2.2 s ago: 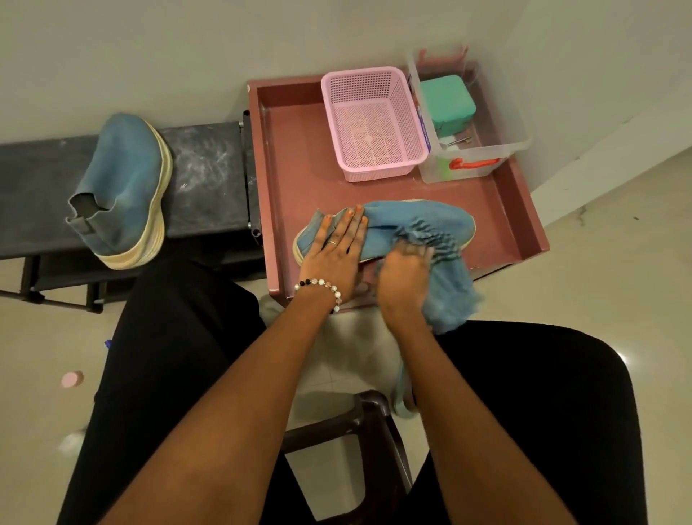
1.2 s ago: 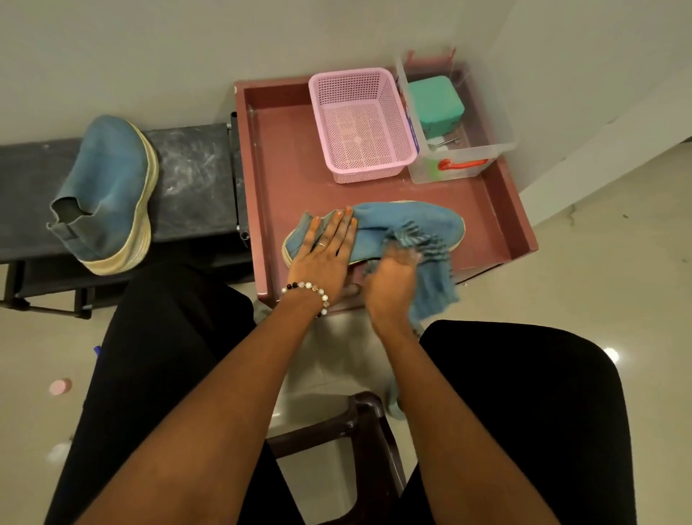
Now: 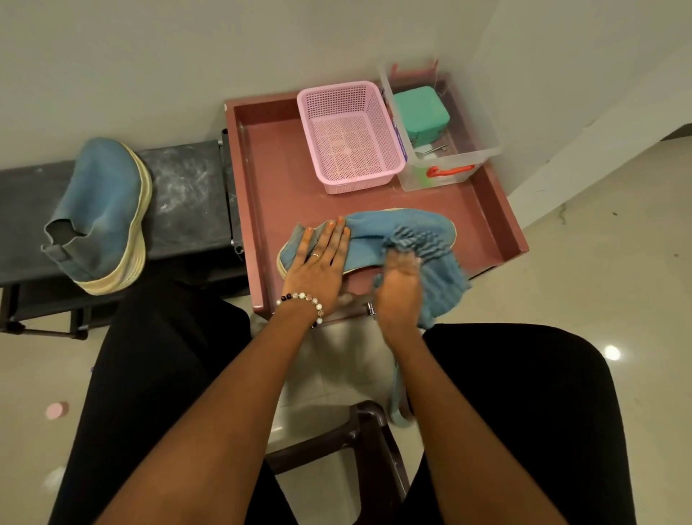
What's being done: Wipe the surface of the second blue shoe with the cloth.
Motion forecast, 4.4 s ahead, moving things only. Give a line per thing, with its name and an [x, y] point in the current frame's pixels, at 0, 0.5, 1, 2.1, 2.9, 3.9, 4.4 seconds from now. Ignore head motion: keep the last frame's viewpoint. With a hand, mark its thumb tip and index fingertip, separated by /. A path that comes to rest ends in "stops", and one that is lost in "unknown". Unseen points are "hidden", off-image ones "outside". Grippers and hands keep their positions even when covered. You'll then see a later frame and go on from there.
blue checked cloth: [432, 268] [468, 253] [423, 257] [333, 273] [422, 275] [418, 251] [382, 237]
left hand: [353, 287]/[342, 222] [352, 296]/[346, 225] [314, 273]/[315, 205] [287, 268]/[302, 211] [332, 299]/[325, 222] [321, 278]/[318, 212] [320, 270]/[308, 209]
right hand: [388, 282]/[392, 251] [440, 268]/[439, 239] [424, 277]/[416, 263] [320, 301]/[308, 282] [427, 272]/[424, 248] [385, 289]/[385, 236] [388, 267]/[372, 226]

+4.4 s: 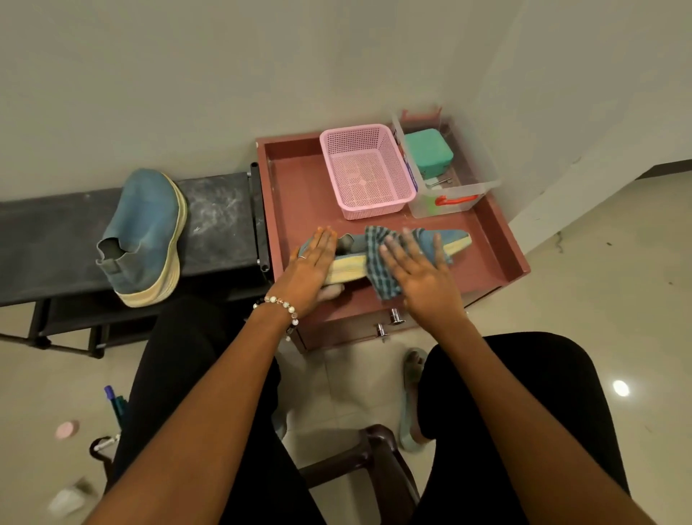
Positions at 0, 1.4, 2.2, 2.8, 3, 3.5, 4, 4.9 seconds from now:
blue slip-on shoe: [376, 254] [366, 242] [371, 238] [372, 241] [369, 240] [371, 240] [373, 240] [374, 264]
blue checked cloth: [398, 255] [388, 228] [383, 236] [408, 236] [393, 235] [401, 234] [417, 213] [418, 283]
left hand: [342, 285]/[332, 231] [331, 286]/[310, 221] [326, 283]/[324, 227] [327, 284]/[326, 227] [326, 284]/[324, 227] [327, 283]/[324, 226] [328, 285]/[326, 228] [312, 270]/[332, 243]
right hand: [404, 282]/[389, 246] [386, 266]/[385, 230] [353, 272]/[363, 231] [376, 261]/[381, 226] [386, 279]/[383, 236] [366, 273]/[375, 241] [413, 226]/[418, 207] [431, 282]/[434, 261]

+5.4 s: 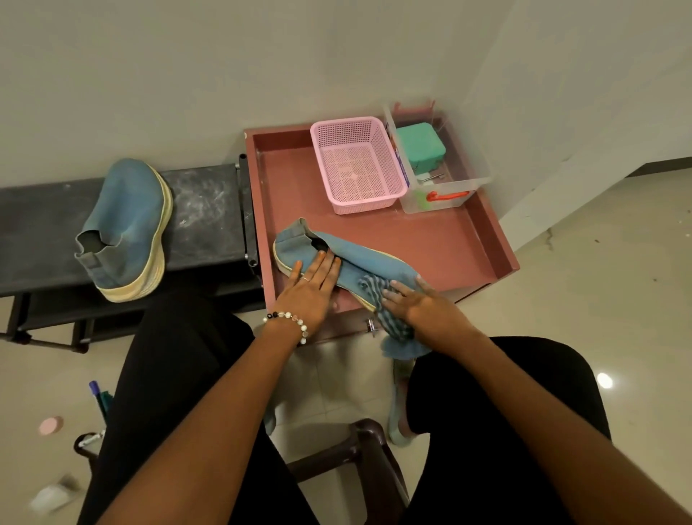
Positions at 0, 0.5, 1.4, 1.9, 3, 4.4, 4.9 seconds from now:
blue slip-on shoe: [351, 267] [351, 267] [337, 265] [337, 253] [344, 265] [343, 263] [344, 256]
blue checked cloth: [389, 311] [363, 293] [363, 246] [362, 272] [380, 312] [381, 306] [369, 274]
left hand: [333, 297]/[335, 254] [316, 292]/[335, 253] [313, 281]/[322, 246] [307, 281]/[317, 248] [310, 277]/[317, 248] [303, 308]/[318, 250] [302, 300]/[316, 249]
right hand: [411, 327]/[391, 305] [380, 310]/[358, 275] [360, 292]/[345, 254] [342, 288]/[335, 252] [385, 340]/[357, 305] [376, 333]/[357, 292] [353, 295]/[331, 256]

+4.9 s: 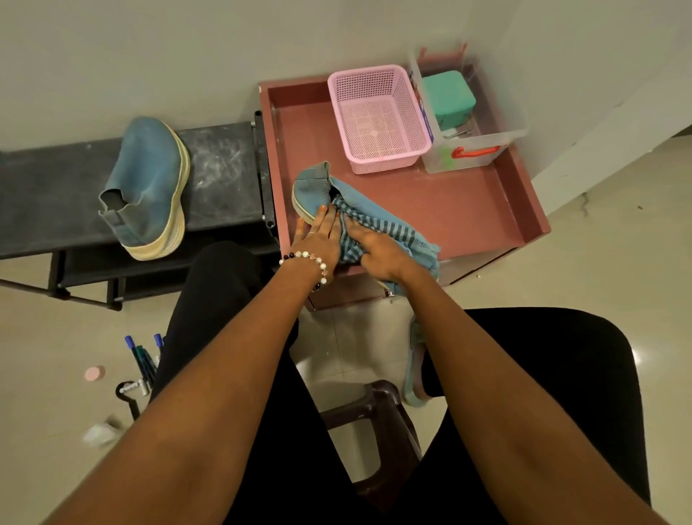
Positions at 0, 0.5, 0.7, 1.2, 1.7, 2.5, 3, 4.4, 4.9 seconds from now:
blue slip-on shoe: [362, 217] [362, 227] [366, 232] [353, 233] [351, 236] [339, 230] stops
blue checked cloth: [387, 236] [420, 286] [474, 233] [405, 269] [388, 192] [381, 251] [367, 227] [370, 240] [369, 230]
left hand: [318, 261]/[333, 210] [324, 259]/[335, 210] [332, 249]/[343, 219] [358, 261]/[351, 245] [362, 273]/[341, 230] [354, 275]/[323, 226] [367, 281]/[322, 228] stops
right hand: [371, 257]/[348, 217] [436, 286]/[400, 272] [485, 240]/[487, 222] [395, 251]/[388, 231] [386, 235]/[379, 191] [372, 277]/[363, 249] [356, 267]/[351, 225] [361, 269]/[361, 238] [356, 265]/[359, 229]

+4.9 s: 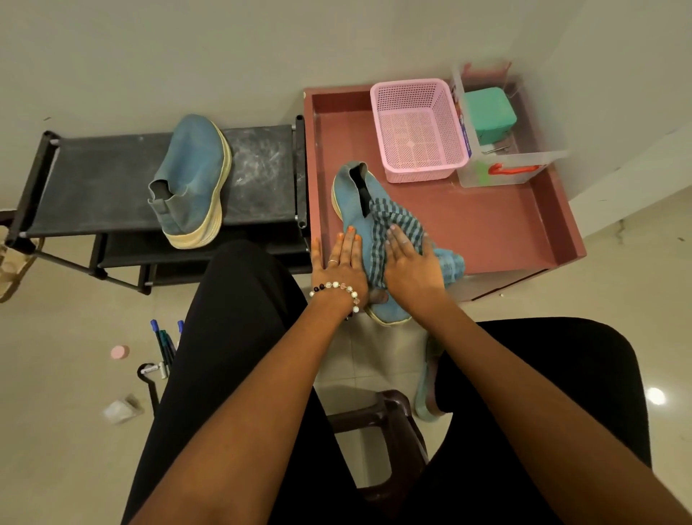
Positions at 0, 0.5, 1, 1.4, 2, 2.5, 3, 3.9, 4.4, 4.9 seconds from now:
blue checked cloth: [400, 238] [450, 264] [394, 232] [394, 233] [380, 220] [395, 267] [383, 224] [396, 234] [395, 288] [405, 277]
left hand: [388, 289]/[356, 231] [368, 254]/[366, 234] [374, 266]/[357, 224] [375, 273]/[347, 228] [380, 283]/[347, 231] [370, 283]/[345, 231] [384, 290]/[347, 230] [377, 296]/[349, 231] [370, 273]/[347, 229] [367, 276]/[349, 231]
right hand: [384, 271]/[390, 237] [467, 256]/[466, 252] [394, 278]/[387, 239] [390, 276]/[387, 239] [377, 257]/[372, 221] [393, 294]/[390, 266] [385, 261]/[371, 223] [380, 271]/[377, 230] [406, 319]/[385, 286] [389, 303]/[387, 270]

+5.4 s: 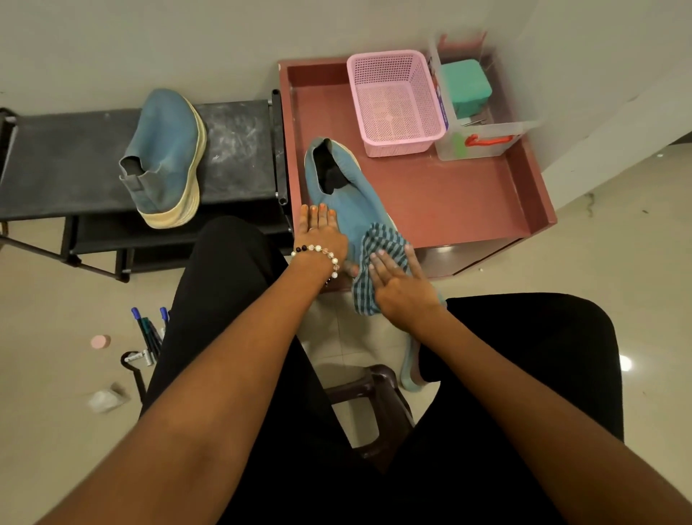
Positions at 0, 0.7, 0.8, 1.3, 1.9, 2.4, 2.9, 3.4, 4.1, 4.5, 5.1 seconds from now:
blue slip-on shoe: [355, 217] [351, 215] [351, 215] [350, 213] [354, 211] [357, 222] [355, 212] [361, 212] [362, 217] [383, 231] [413, 201]
blue checked cloth: [381, 263] [383, 224] [375, 207] [380, 211] [380, 262] [364, 190] [383, 274] [450, 242] [453, 221] [480, 227] [378, 207]
left hand: [345, 245]/[327, 206] [343, 244]/[329, 204] [346, 243]/[329, 204] [358, 268]/[328, 203] [347, 259]/[329, 203] [360, 273]/[328, 206] [344, 247]/[330, 203] [378, 248]/[355, 224] [394, 292]/[364, 239] [355, 305]/[375, 257] [335, 214]/[344, 182]
right hand: [375, 289]/[372, 256] [372, 258]/[369, 224] [373, 239]/[362, 205] [368, 248]/[359, 211] [399, 281]/[367, 260] [367, 208]/[348, 181] [399, 284]/[370, 270] [469, 223]/[454, 218] [473, 200]/[461, 199] [509, 204]/[505, 201] [368, 247]/[364, 206]

